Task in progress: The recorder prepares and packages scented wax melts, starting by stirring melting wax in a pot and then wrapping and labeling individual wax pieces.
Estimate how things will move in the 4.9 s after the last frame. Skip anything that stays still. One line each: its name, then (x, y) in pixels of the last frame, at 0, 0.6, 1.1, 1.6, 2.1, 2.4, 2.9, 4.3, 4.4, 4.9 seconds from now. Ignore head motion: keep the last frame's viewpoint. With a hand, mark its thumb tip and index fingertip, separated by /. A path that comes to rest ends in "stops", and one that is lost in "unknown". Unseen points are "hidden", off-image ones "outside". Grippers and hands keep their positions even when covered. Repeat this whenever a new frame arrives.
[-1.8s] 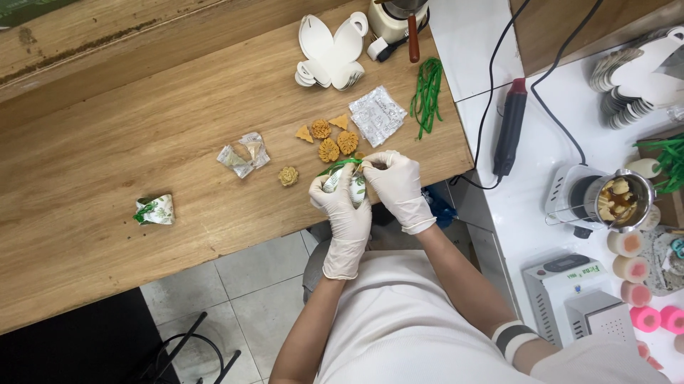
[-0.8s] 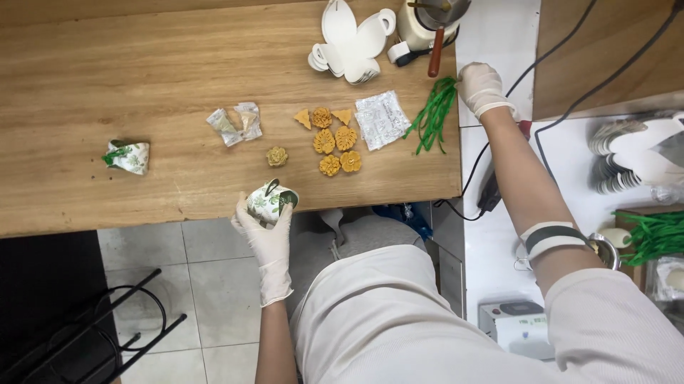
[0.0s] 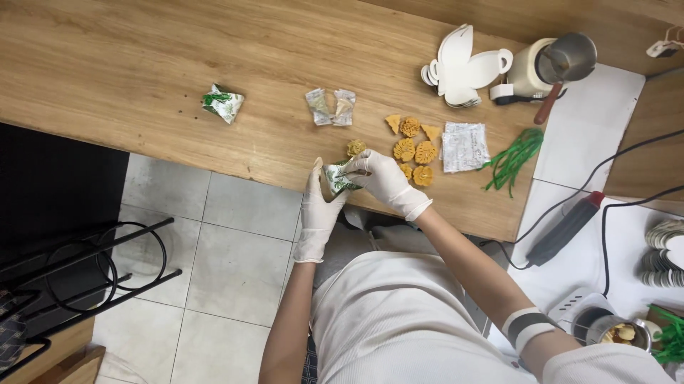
leaf-print folding gift box: (340, 177) (323, 176) (320, 182) (322, 171) (310, 172) (317, 175) (315, 174) (479, 53) (468, 63) (463, 64)
printed wrapper sachet: hidden hidden hidden hidden hidden hidden hidden (317, 164) (318, 160) (332, 149)
pale yellow flower wax melt: hidden hidden hidden hidden hidden hidden hidden (318, 164) (318, 160) (333, 148)
left hand: (348, 190)/(319, 158) (322, 187)/(312, 172) (321, 186)/(310, 180) (297, 166)/(291, 156) (336, 190)/(331, 182) (318, 183)/(310, 174) (315, 184)/(312, 178) (332, 168)/(304, 147) (334, 165)/(306, 149) (346, 160)/(314, 142)
right hand: (348, 180)/(344, 170) (316, 178)/(322, 169) (317, 181)/(314, 167) (332, 180)/(342, 176) (318, 175)/(317, 168) (324, 178)/(322, 171) (316, 177)/(315, 167) (478, 88)/(487, 80) (466, 87)/(477, 82) (448, 113)/(469, 95)

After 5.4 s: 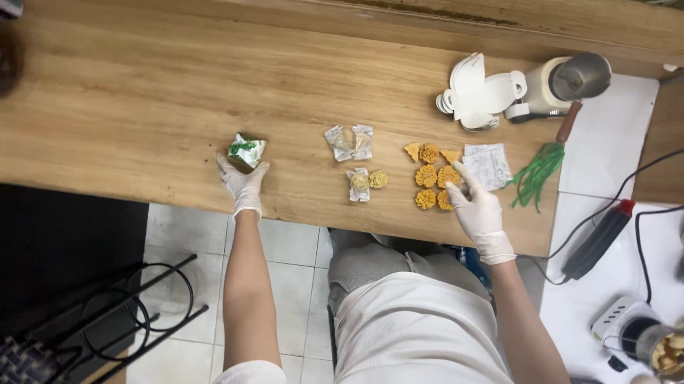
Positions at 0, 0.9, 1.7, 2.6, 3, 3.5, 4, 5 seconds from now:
leaf-print folding gift box: (247, 153) (525, 216) (525, 209) (443, 217) (447, 226) (455, 220) (415, 192) (398, 220)
green ribbon: (242, 147) (558, 224) (567, 201) (462, 187) (461, 200) (484, 200) (538, 206) hidden
left hand: (267, 161)/(216, 154) (512, 243)/(540, 169) (519, 230)/(518, 181) (460, 226)/(449, 190) (458, 234)/(455, 203) (467, 232)/(465, 198) (426, 202)/(402, 165) (412, 234)/(382, 199)
right hand: (447, 188)/(456, 164) (516, 232)/(529, 187) (559, 195)/(569, 188) (462, 205)/(463, 195) (466, 211)/(470, 208) (485, 215)/(493, 215) (564, 214)/(569, 213) (426, 217)/(414, 189)

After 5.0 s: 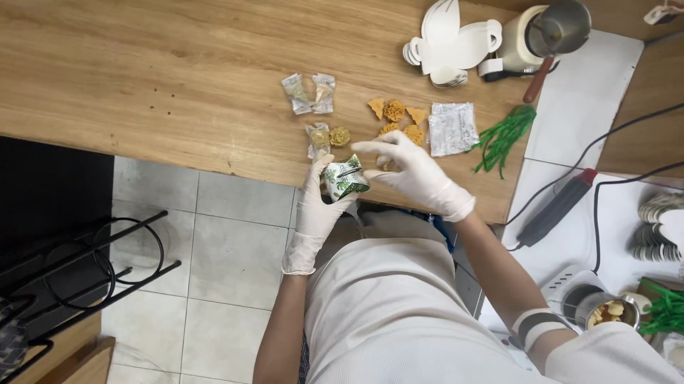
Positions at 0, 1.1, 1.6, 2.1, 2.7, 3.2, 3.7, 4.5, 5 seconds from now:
leaf-print folding gift box: (344, 178) (256, 152) (254, 149) (253, 148) (248, 150) (257, 148) (288, 124) (466, 44) (467, 39)
printed wrapper sachet: hidden hidden hidden hidden hidden (256, 152) (236, 136) (315, 148) (352, 140)
gray-green flower wax melt: hidden hidden hidden hidden hidden (256, 152) (236, 136) (315, 148) (352, 140)
left hand: (358, 194)/(329, 155) (259, 161)/(247, 156) (236, 148)/(229, 141) (266, 158)/(248, 149) (260, 160)/(252, 149) (271, 169)/(243, 124) (248, 144)/(233, 120) (308, 150)/(322, 125) (356, 153)/(360, 135)
right hand: (371, 175)/(359, 144) (256, 155)/(253, 139) (267, 138)/(242, 120) (262, 154)/(263, 146) (254, 152)/(256, 139) (285, 162)/(284, 151) (320, 150)/(324, 139) (453, 79)/(484, 63) (372, 165)/(377, 127)

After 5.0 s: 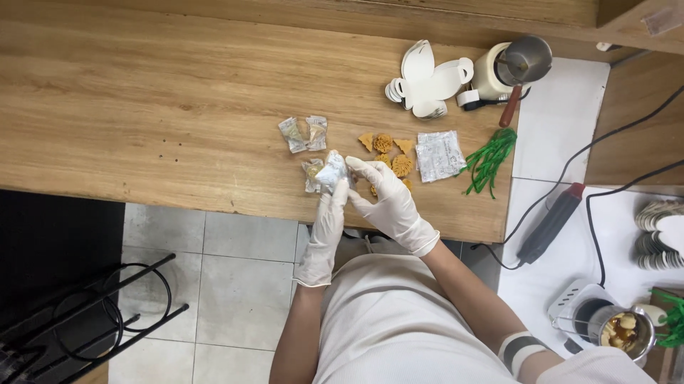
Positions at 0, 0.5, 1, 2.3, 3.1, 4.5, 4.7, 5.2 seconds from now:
printed wrapper sachet: (332, 173) (346, 169) (345, 169) (355, 194) (370, 176) (253, 218) (270, 207) (349, 212)
gray-green flower wax melt: (332, 173) (345, 169) (345, 171) (359, 193) (359, 169) (352, 158) stops
left hand: (339, 184)/(343, 168) (338, 196)/(342, 179) (342, 185)/(354, 181) (329, 165)/(361, 162) (365, 177)/(327, 118) (212, 214)/(214, 186) (231, 204)/(236, 177) (329, 188)/(340, 183)
right hand: (350, 193)/(350, 160) (372, 177)/(372, 160) (360, 175)/(373, 155) (376, 213)/(361, 195) (400, 196)/(404, 186) (357, 154)/(365, 150) (368, 152)/(374, 149) (360, 192)/(358, 184)

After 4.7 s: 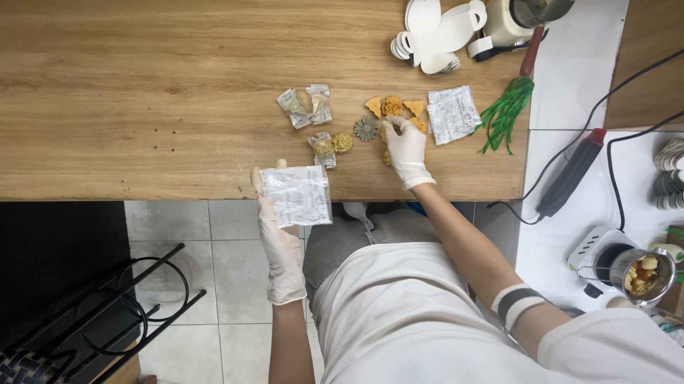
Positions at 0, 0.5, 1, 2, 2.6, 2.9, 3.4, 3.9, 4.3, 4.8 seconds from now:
printed wrapper sachet: (296, 195) (379, 189) (418, 165) (471, 112) (457, 107) (458, 102) (460, 102) (450, 108) (438, 105) (439, 109)
stack of printed sachets: (453, 114) (453, 114) (453, 114) (453, 114) (453, 114) (453, 114) (454, 103) (444, 109) (434, 108) (440, 113)
left hand: (256, 197)/(254, 167) (353, 167)/(362, 160) (399, 165)/(402, 183) (459, 148)/(453, 132) (433, 119)/(436, 108) (440, 127)/(438, 105) (444, 128)/(437, 97) (429, 121)/(427, 112) (429, 115)/(428, 98) (344, 146)/(320, 140)
right hand: (384, 122)/(390, 118) (387, 167)/(383, 159) (441, 156)/(441, 155) (481, 96)/(485, 99) (482, 103)/(480, 95) (483, 98)/(480, 93) (477, 107)/(481, 92) (464, 113)/(452, 100) (441, 129)/(444, 99) (449, 127)/(447, 101)

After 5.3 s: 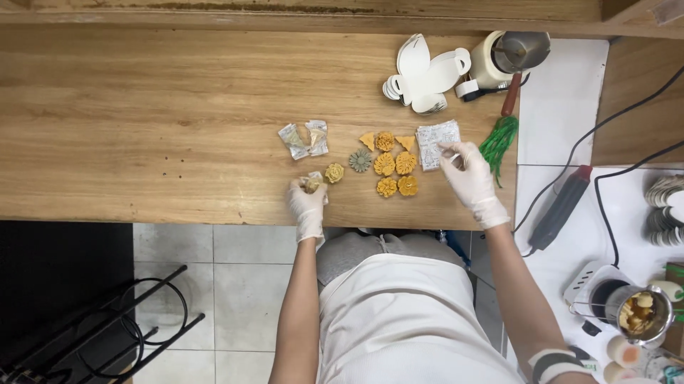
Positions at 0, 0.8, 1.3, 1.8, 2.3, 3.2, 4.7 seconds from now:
printed wrapper sachet: (313, 186) (370, 187) (386, 184) (387, 161) (394, 160) (409, 190) (264, 203)
pale yellow flower wax melt: (311, 186) (363, 188) (379, 186) (377, 156) (391, 161) (401, 174) (335, 188)
left hand: (327, 184)/(311, 184) (382, 205)/(378, 174) (399, 200)/(396, 171) (381, 168)/(375, 144) (391, 178)/(388, 142) (427, 211)/(381, 100) (237, 206)/(223, 190)
right hand: (439, 163)/(439, 147) (398, 200)/(405, 193) (421, 205)/(421, 157) (460, 215)/(462, 193) (458, 188)/(456, 175) (440, 197)/(434, 180) (323, 200)/(333, 178)

